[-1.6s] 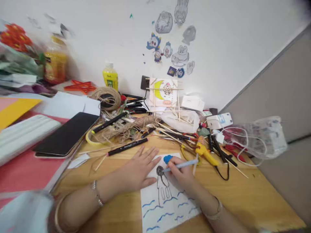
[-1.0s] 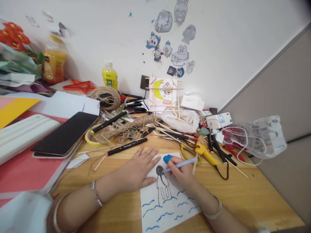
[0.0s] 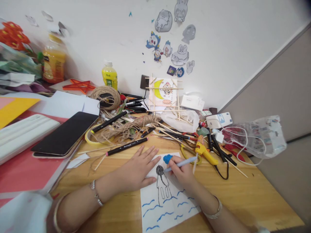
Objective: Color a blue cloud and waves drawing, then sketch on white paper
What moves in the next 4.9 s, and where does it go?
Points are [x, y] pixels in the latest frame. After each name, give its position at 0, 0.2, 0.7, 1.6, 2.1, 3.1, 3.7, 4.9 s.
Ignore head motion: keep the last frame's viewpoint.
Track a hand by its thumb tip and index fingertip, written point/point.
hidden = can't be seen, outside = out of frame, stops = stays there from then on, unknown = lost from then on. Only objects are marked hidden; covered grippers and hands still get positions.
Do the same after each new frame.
light blue pen: [181, 164] [182, 164] [182, 163] [181, 163] [181, 163] [177, 168] [177, 168] [193, 157]
white paper with cloud and waves drawing: [167, 193] [167, 193] [167, 192] [167, 193] [167, 193] hidden [167, 193] [159, 174]
right hand: [168, 161]/[170, 171] [169, 160]/[170, 170] [169, 159]/[170, 169] [168, 159]/[169, 168] [168, 160]/[168, 167] [163, 166]/[164, 173] [164, 166]/[164, 173] [186, 146]/[182, 144]

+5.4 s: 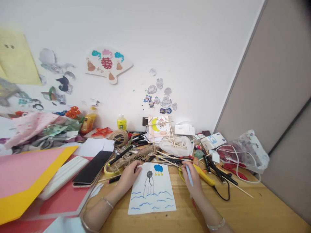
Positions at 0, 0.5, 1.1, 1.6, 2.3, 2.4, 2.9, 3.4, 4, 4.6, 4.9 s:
light blue pen: [189, 175] [178, 186] [176, 185] [182, 177] [182, 181] [183, 181] [181, 183] stops
white paper with cloud and waves drawing: [153, 188] [147, 184] [150, 181] [160, 191] [160, 200] [160, 200] [165, 205] [164, 209] stops
left hand: [144, 167]/[143, 164] [140, 161]/[139, 156] [138, 159]/[138, 156] [147, 171]/[145, 165] [145, 186]/[151, 180] [143, 186]/[152, 180] [152, 195]/[161, 184] [153, 194]/[160, 189] stops
right hand: [183, 167]/[181, 164] [171, 183]/[167, 172] [168, 177]/[167, 173] [174, 174]/[175, 172] [174, 173]/[169, 168] [174, 174]/[170, 168] [165, 183]/[170, 188] [167, 185]/[174, 190] stops

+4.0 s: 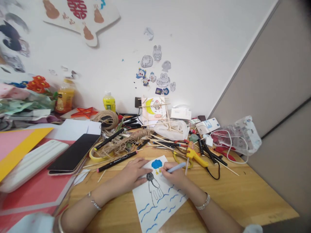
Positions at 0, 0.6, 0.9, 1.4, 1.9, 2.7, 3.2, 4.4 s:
left hand: [148, 179]/[154, 173] [147, 179]/[154, 173] [147, 179]/[154, 173] [147, 179]/[154, 173] [147, 179]/[153, 172] [143, 178]/[150, 168] stops
right hand: [161, 169]/[168, 174] [162, 168]/[169, 174] [162, 169]/[170, 173] [162, 169]/[169, 174] [163, 168]/[170, 172] [166, 165]/[172, 169] stops

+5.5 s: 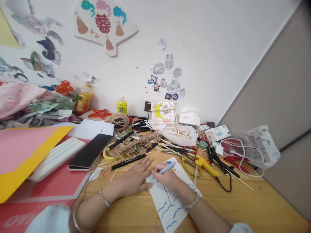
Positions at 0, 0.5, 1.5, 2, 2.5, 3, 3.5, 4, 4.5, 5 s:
light blue pen: [165, 170] [165, 171] [166, 170] [170, 170] [167, 176] [167, 175] [167, 175] [168, 174] [182, 160] [171, 164]
white paper with cloud and waves drawing: [172, 193] [172, 193] [173, 194] [172, 193] [167, 189] [167, 188] [167, 188] [167, 188] [168, 197] [167, 197]
left hand: [152, 186]/[156, 167] [152, 186]/[155, 167] [152, 185]/[156, 167] [150, 184]/[156, 165] [146, 177]/[153, 163] [146, 177]/[152, 164] [146, 177]/[152, 164] [146, 177]/[151, 163] [146, 182]/[156, 166] [147, 182]/[157, 168]
right hand: [153, 172]/[158, 176] [153, 174]/[158, 177] [154, 174]/[158, 177] [157, 172]/[162, 176] [154, 177]/[161, 180] [155, 177]/[161, 180] [156, 176]/[162, 179] [156, 178]/[161, 180] [167, 159]/[170, 165] [161, 164]/[165, 169]

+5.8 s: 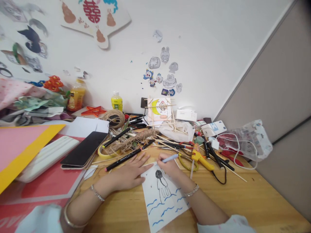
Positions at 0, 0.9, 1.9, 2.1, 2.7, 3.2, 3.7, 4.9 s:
light blue pen: [168, 160] [179, 155] [183, 178] [183, 178] [183, 178] [184, 178] [187, 171] [187, 172]
white paper with cloud and waves drawing: [164, 192] [164, 193] [159, 188] stops
left hand: [143, 178]/[154, 164] [142, 179]/[153, 164] [140, 180]/[148, 161] stops
right hand: [158, 161]/[161, 164] [167, 155]/[169, 159] [169, 177]/[174, 181] [169, 177]/[175, 181] [169, 177]/[175, 181] [169, 177]/[175, 181] [174, 170]/[180, 174] [173, 170]/[179, 174]

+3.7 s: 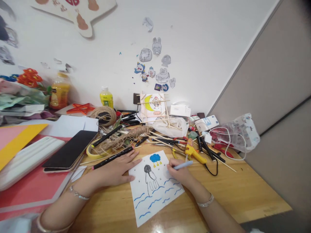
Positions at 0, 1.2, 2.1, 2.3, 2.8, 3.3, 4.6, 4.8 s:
light blue pen: [181, 166] [180, 167] [183, 166] [183, 166] [187, 169] [186, 169] [189, 165] [197, 162]
right hand: [168, 165]/[174, 170] [167, 166]/[173, 170] [169, 165]/[175, 170] [170, 167]/[176, 172] [172, 169]/[178, 174] [172, 169]/[178, 174] [174, 163]/[180, 169] [181, 154]/[186, 163]

